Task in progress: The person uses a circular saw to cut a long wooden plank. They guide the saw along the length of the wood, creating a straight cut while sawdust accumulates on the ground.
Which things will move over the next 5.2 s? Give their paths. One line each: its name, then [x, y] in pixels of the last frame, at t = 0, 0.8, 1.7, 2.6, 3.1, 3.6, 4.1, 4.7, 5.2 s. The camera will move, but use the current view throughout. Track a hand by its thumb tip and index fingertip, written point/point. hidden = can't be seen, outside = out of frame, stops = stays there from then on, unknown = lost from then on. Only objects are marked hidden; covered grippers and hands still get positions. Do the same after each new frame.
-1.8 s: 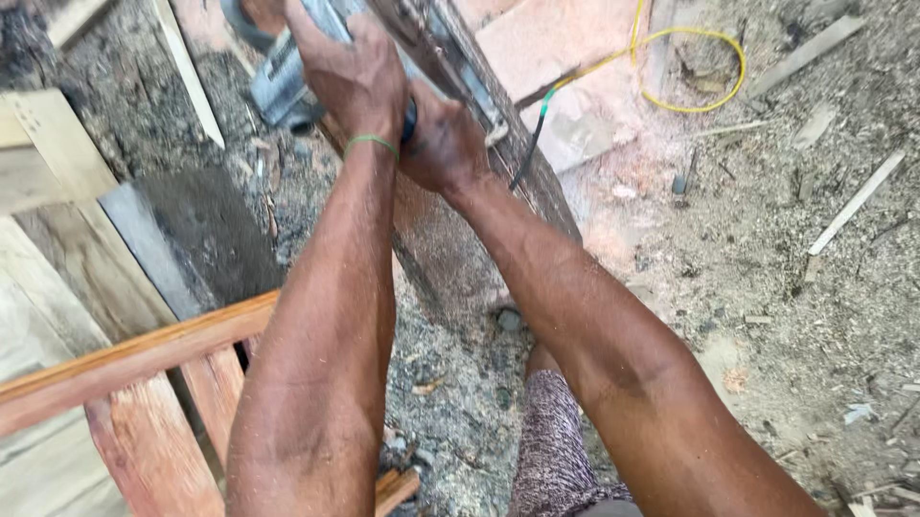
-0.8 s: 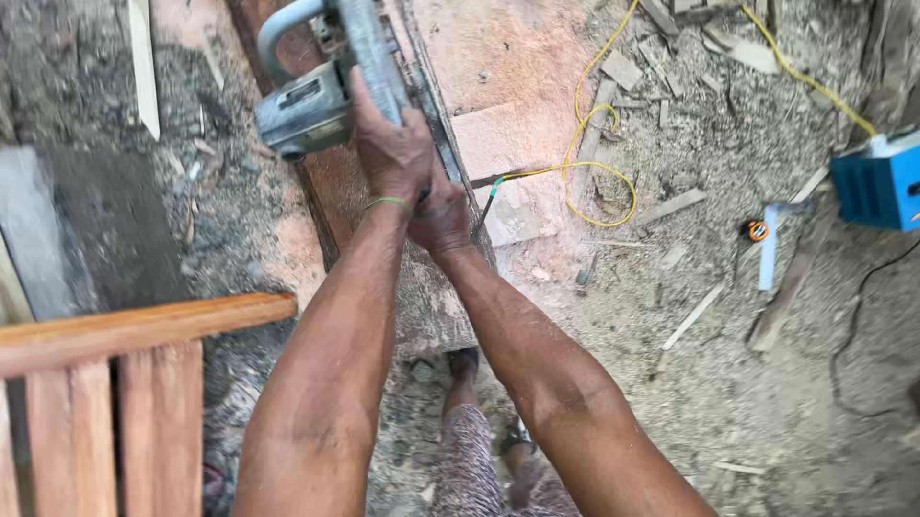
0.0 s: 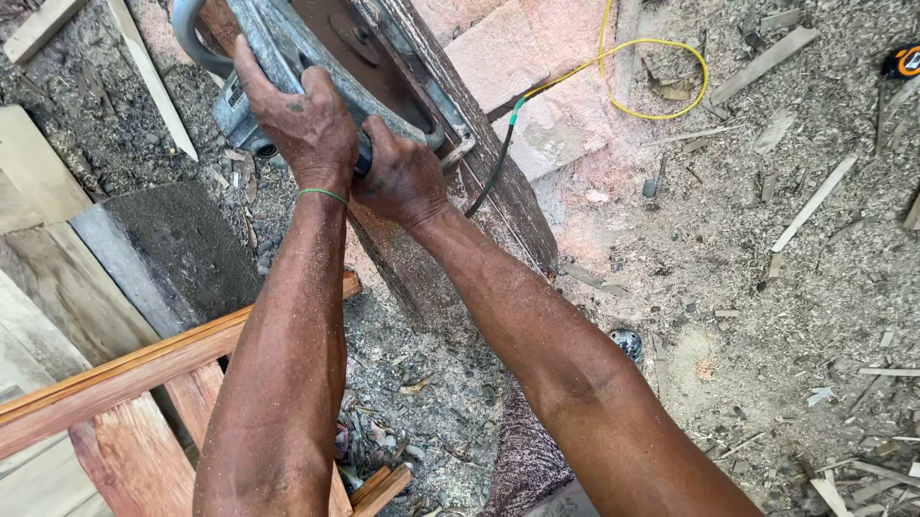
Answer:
large grey circular saw: [323, 65] [333, 90] [308, 65] [348, 178] [365, 189] [312, 154] [286, 110] [296, 115] [305, 92]
left hand: [308, 77]/[232, 34] [296, 30]/[253, 16] [290, 60]/[214, 13] [415, 277]/[332, 237] [440, 300]/[359, 256] [373, 221]/[301, 192] [350, 206]/[267, 165] [354, 188]/[270, 147] [349, 159]/[263, 118]
right hand: [338, 164]/[365, 134] [361, 157]/[360, 129] [347, 169]/[355, 146] [485, 286]/[479, 279] [491, 304]/[486, 290] [406, 260]/[423, 227] [369, 256]/[385, 231] [371, 257]/[391, 228] [368, 234]/[379, 204]

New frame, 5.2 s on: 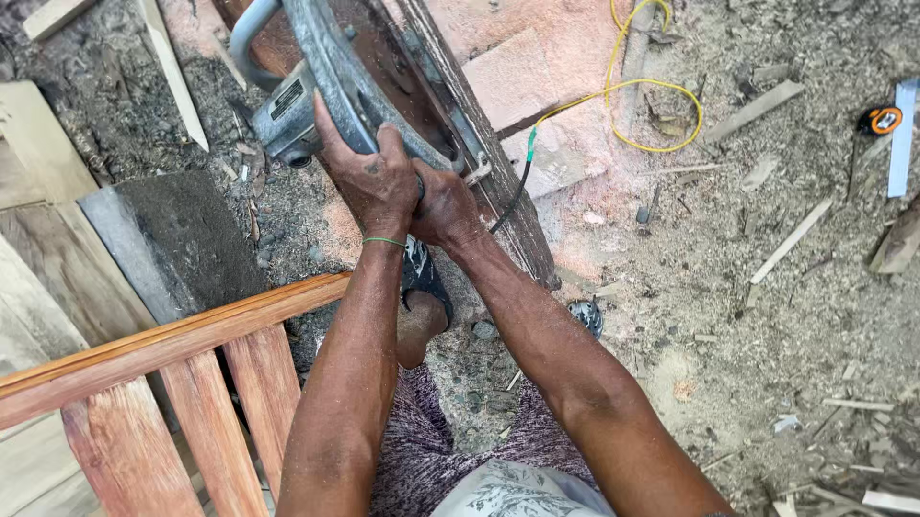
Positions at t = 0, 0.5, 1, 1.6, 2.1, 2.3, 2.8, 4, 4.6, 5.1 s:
large grey circular saw: [352, 79] [352, 88] [392, 167] [364, 145] [353, 107] [346, 99] [345, 98] [328, 127] [316, 53] [321, 37]
left hand: [387, 137]/[317, 98] [384, 138]/[316, 100] [372, 149]/[322, 129] [376, 159]/[306, 123] [372, 142]/[300, 102] [373, 142]/[301, 102] [373, 132]/[304, 95] [423, 205]/[326, 156] [389, 155]/[293, 107] [384, 151]/[288, 93]
right hand: [392, 208]/[403, 183] [388, 215]/[409, 190] [401, 224]/[411, 197] [407, 209]/[418, 189] [388, 204]/[409, 186] [385, 201]/[407, 182] [385, 205]/[406, 181] [437, 224]/[450, 205] [404, 236]/[403, 185] [397, 236]/[391, 171]

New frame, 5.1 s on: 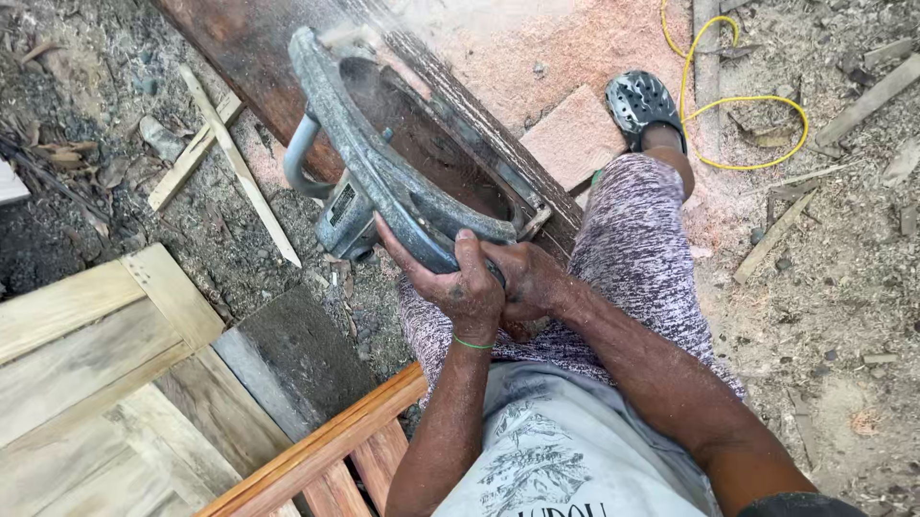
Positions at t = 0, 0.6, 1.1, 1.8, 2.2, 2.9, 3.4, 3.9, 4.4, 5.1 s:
large grey circular saw: [395, 161] [415, 158] [427, 150] [436, 148] [440, 152] [399, 172] [375, 182] [384, 173] [379, 157] [377, 140]
left hand: [464, 239]/[379, 213] [482, 234]/[391, 207] [494, 232]/[397, 199] [497, 232]/[404, 195] [500, 231]/[406, 195] [316, 205]/[273, 193] [271, 139]/[261, 122] [308, 101]/[299, 81] [304, 93]/[294, 84] [295, 73]/[287, 74]
right hand: [485, 307]/[469, 251] [490, 294]/[487, 249] [499, 292]/[494, 248] [500, 291]/[492, 247] [498, 288]/[492, 245] [473, 277]/[478, 251] [436, 291]/[444, 257] [466, 303]/[463, 279] [466, 295]/[466, 265] [464, 288]/[458, 256]

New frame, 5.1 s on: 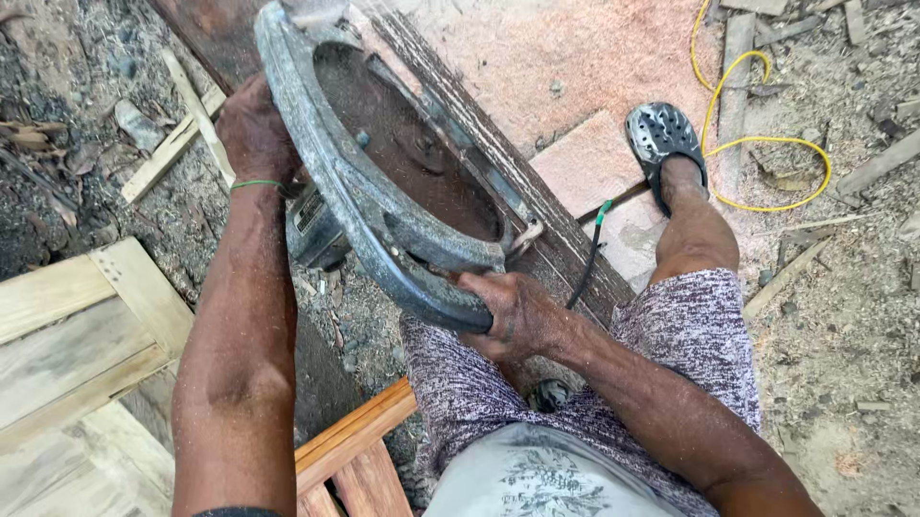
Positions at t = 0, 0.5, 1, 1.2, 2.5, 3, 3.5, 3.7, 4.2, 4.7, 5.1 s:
large grey circular saw: [379, 169] [378, 169] [382, 155] [383, 154] hidden hidden [350, 183] [367, 188] [371, 160] [374, 150] [395, 134]
black and yellow power cord: [604, 211] [604, 211] [604, 211] [604, 211] [574, 219] [725, 226] [569, 164] stops
left hand: [296, 89]/[288, 90] [296, 91]/[291, 96] [305, 58]/[304, 67] [322, 54]/[319, 67] unknown
right hand: [464, 338]/[459, 303] [459, 334]/[456, 296] [451, 326]/[455, 288] [449, 320]/[451, 280] [476, 350]/[492, 310] [786, 195]/[839, 163] [426, 317]/[441, 269] [432, 299]/[434, 262] [462, 311]/[454, 271] [459, 309]/[455, 266] [440, 297]/[450, 262]

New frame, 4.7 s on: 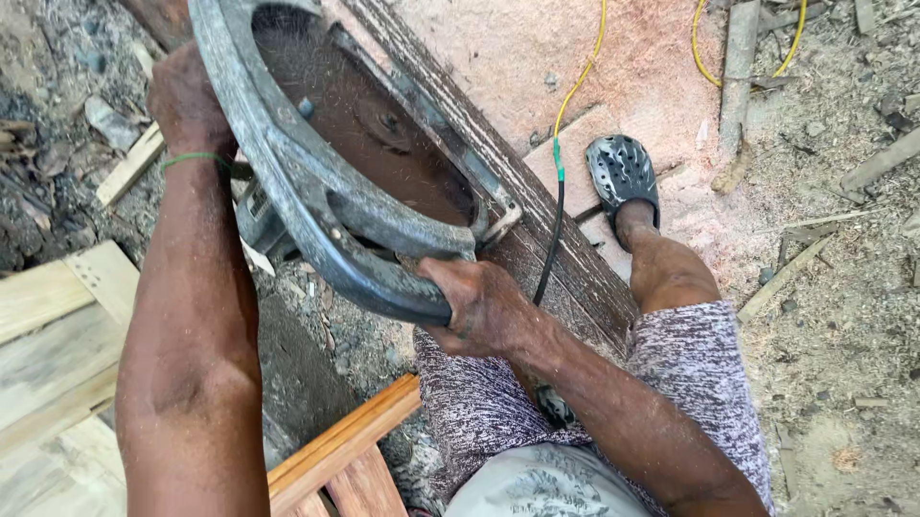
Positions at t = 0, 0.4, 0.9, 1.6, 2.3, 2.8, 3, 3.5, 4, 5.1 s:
large grey circular saw: [333, 158] [348, 142] [390, 152] [340, 159] [336, 194] [342, 186] [344, 189] [337, 188] [317, 190] [353, 280]
left hand: [230, 57]/[224, 63] [218, 190]/[188, 152] [458, 275]/[371, 235] [443, 274]/[421, 263] [443, 271]/[336, 252] [459, 284]/[398, 245] [463, 292]/[374, 251] [450, 280]/[400, 244] [443, 280]/[338, 243] [448, 321]/[356, 303]
right hand: [429, 322]/[421, 278] [407, 311]/[415, 274] [453, 326]/[419, 281] [450, 327]/[410, 276] [418, 317]/[418, 265] [429, 322]/[417, 273] [443, 331]/[418, 282] [447, 325]/[416, 279] [438, 313]/[420, 266] [443, 319]/[438, 284]

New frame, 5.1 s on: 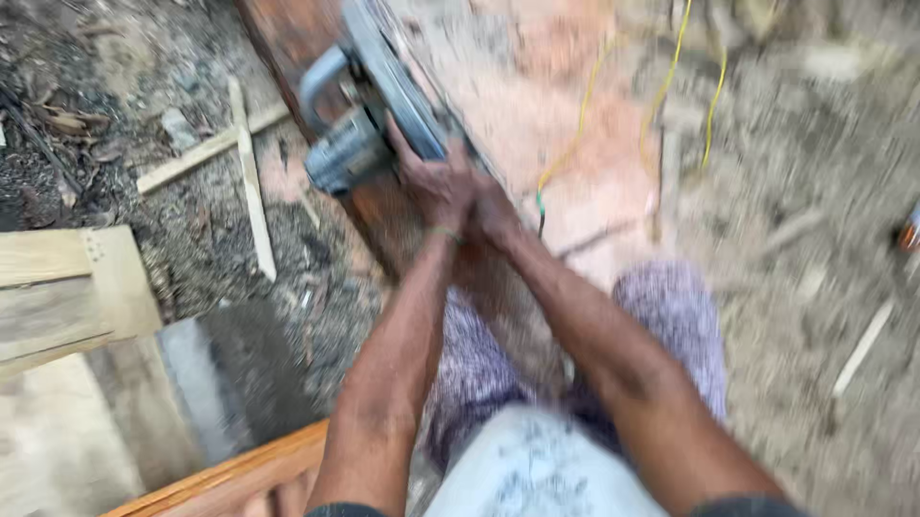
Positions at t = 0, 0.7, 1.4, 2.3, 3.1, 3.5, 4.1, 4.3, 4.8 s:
large grey circular saw: [379, 108] [412, 53] [422, 48] [420, 38] [420, 36] [423, 36] [421, 55] [410, 48] [393, 46]
left hand: [452, 143]/[380, 114] [441, 107]/[372, 76] [449, 96]/[377, 71] [443, 91]/[377, 58] [443, 92]/[377, 60] [441, 93]/[377, 60] [439, 75]/[370, 45] [439, 79]/[367, 40] [435, 90]/[360, 57]
right hand: [442, 192]/[442, 163] [430, 189]/[441, 147] [437, 172]/[450, 135] [430, 171]/[445, 135] [433, 171]/[446, 129] [432, 170]/[446, 130] [424, 142]/[437, 115] [429, 146]/[438, 114] [424, 159]/[432, 112]

